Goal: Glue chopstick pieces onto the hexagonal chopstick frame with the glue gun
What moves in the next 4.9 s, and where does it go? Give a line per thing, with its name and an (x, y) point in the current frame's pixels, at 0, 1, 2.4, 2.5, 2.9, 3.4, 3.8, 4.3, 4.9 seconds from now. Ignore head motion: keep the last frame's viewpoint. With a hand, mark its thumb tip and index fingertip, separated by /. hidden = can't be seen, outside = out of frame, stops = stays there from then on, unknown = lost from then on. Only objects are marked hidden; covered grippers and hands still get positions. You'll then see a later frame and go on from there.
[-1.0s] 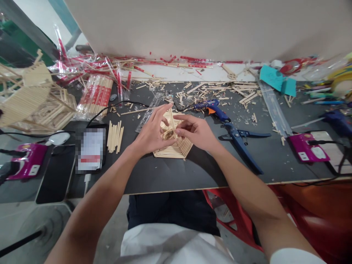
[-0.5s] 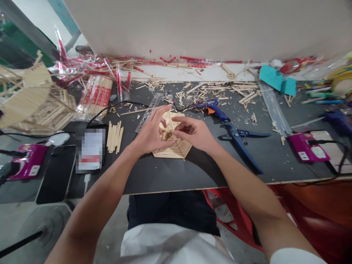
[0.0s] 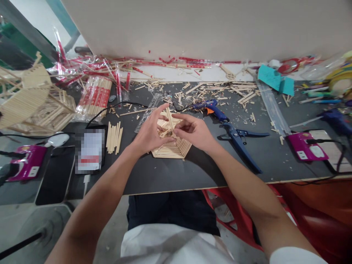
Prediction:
glued strip of chopstick pieces: (171, 122) (172, 123) (167, 120) (166, 119) (172, 114) (178, 122) (174, 125) (173, 126) (174, 123)
left hand: (179, 141)/(171, 105) (176, 143)/(174, 107) (161, 117)/(157, 109) (162, 117)/(159, 109) (166, 119)/(160, 116) (170, 124)/(170, 121) (173, 127)/(173, 123) (176, 127)/(174, 125) (172, 125)/(171, 123)
right hand: (173, 132)/(170, 117) (172, 138)/(166, 113) (174, 129)/(169, 122) (176, 128)/(171, 123) (183, 119)/(177, 114) (177, 125)/(176, 120) (176, 126)/(172, 124) (174, 126)/(172, 126) (178, 122)/(175, 123)

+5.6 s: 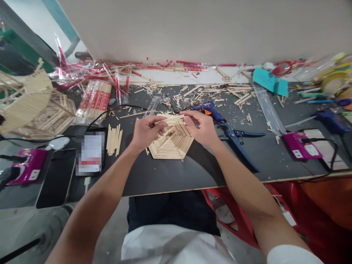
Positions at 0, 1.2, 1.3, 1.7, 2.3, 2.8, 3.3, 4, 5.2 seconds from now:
blue hot glue gun: (210, 109) (210, 109) (210, 109) (210, 109) (210, 109) (210, 109) (210, 109) (206, 110) (202, 100)
glued strip of chopstick pieces: (172, 119) (173, 127) (172, 127) (171, 126) (171, 126) (168, 123) (164, 124) (159, 112) (160, 108)
left hand: (168, 123)/(167, 121) (170, 128)/(175, 128) (169, 127)/(174, 127) (168, 126)/(171, 126) (167, 125)/(170, 125) (164, 118)/(163, 120) (164, 116)/(165, 120) (161, 114)/(160, 116) (163, 121)/(162, 119)
right hand: (184, 118)/(179, 115) (170, 128)/(173, 129) (172, 127)/(172, 128) (177, 125)/(171, 125) (177, 126)/(170, 126) (177, 133)/(169, 125) (165, 133)/(168, 133) (204, 106)/(204, 107) (197, 112)/(203, 109)

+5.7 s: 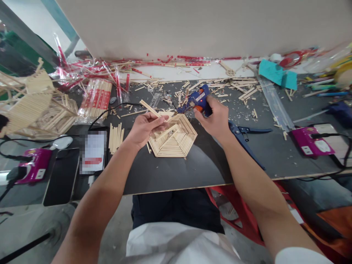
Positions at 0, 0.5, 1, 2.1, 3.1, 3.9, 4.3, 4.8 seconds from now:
blue hot glue gun: (199, 99) (198, 99) (193, 102) (193, 104) (195, 102) (197, 100) (199, 99) (200, 98)
glued strip of chopstick pieces: (152, 110) (159, 107) (161, 110) (162, 112) (165, 114) (168, 117) (168, 119) (169, 121)
left hand: (167, 119)/(161, 121) (166, 118)/(159, 115) (169, 122)/(164, 123) (169, 123)/(164, 127) (171, 127)/(166, 130) (173, 131)/(167, 133) (174, 133)/(169, 134) (173, 136)/(171, 136)

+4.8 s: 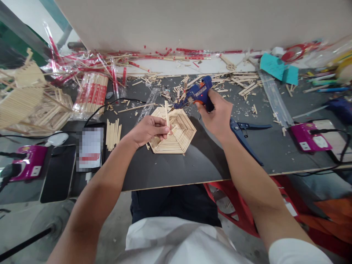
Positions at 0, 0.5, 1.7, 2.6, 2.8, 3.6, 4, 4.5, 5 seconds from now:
blue hot glue gun: (199, 92) (202, 91) (208, 98) (211, 100) stops
glued strip of chopstick pieces: (167, 117) (168, 118) (157, 104) (150, 99) (151, 98) (160, 103) (169, 112) (170, 115) (169, 117)
single chopstick piece: hidden hidden hidden (165, 133) (166, 133) (175, 115) (172, 115) stops
left hand: (172, 132)/(169, 132) (172, 135)/(169, 133) (164, 120)/(163, 117) (162, 109)/(160, 109) (164, 111)/(161, 110) (167, 116)/(165, 117) (171, 129)/(168, 128) (171, 130)/(168, 131) (172, 133)/(168, 130)
right hand: (198, 103)/(198, 95) (199, 102)/(200, 93) (202, 105)/(213, 96) (159, 141)/(170, 126) (156, 142)/(170, 124) (168, 137)/(176, 97) (167, 136)/(173, 95) (164, 133)/(171, 96) (166, 135)/(170, 97)

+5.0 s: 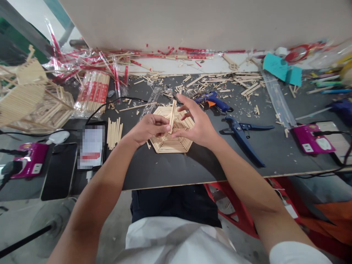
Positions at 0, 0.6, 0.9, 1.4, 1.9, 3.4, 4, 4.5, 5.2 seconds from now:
glued strip of chopstick pieces: (172, 116) (173, 118) (172, 118) (169, 121) (169, 121) (169, 120) (169, 120) (170, 119) (176, 123)
single chopstick piece: (173, 117) (174, 118) (173, 118) (170, 121) (170, 121) (171, 120) (171, 120) (171, 119) (178, 123)
left hand: (174, 132)/(170, 130) (174, 135)/(170, 130) (175, 122)/(170, 130) (174, 121)/(171, 126) (174, 121)/(170, 126) (175, 120)/(170, 127) (176, 120)/(169, 127) (174, 121)/(169, 128) (171, 123)/(175, 130)
right hand: (168, 134)/(173, 96) (169, 137)/(173, 97) (170, 139)/(172, 98) (169, 142)/(169, 101) (170, 142)/(171, 100) (171, 146)/(167, 105) (170, 140)/(167, 105) (169, 138)/(167, 105) (175, 128)/(172, 123)

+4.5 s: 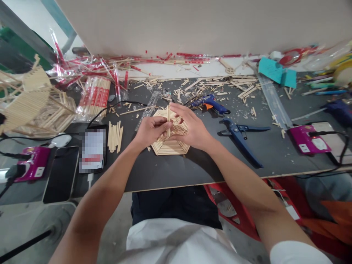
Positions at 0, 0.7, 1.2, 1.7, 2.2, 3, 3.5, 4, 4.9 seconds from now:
hexagonal chopstick frame: (172, 133) (172, 133) (172, 133) (172, 133) (172, 133) (170, 130) (169, 130) (177, 112) (170, 99)
glued strip of chopstick pieces: (168, 122) (175, 126) (176, 123) (176, 125) (161, 118) (151, 112) (149, 113) (132, 93) (146, 100)
single chopstick piece: (169, 122) (176, 126) (177, 123) (177, 125) (162, 118) hidden hidden (134, 93) (147, 100)
left hand: (173, 124)/(168, 130) (169, 126)/(174, 133) (175, 128)/(178, 130) (175, 127)/(177, 128) (163, 121)/(163, 121) (164, 123)/(159, 122) (158, 126)/(155, 123) (146, 104)/(144, 99) (156, 108)/(147, 122)
right hand: (168, 141)/(166, 109) (174, 131)/(171, 126) (177, 124)/(174, 118) (174, 125)/(179, 120) (190, 119)/(193, 122) (176, 124)/(189, 123) (176, 119)/(181, 122) (190, 108)/(187, 110) (180, 109)/(189, 120)

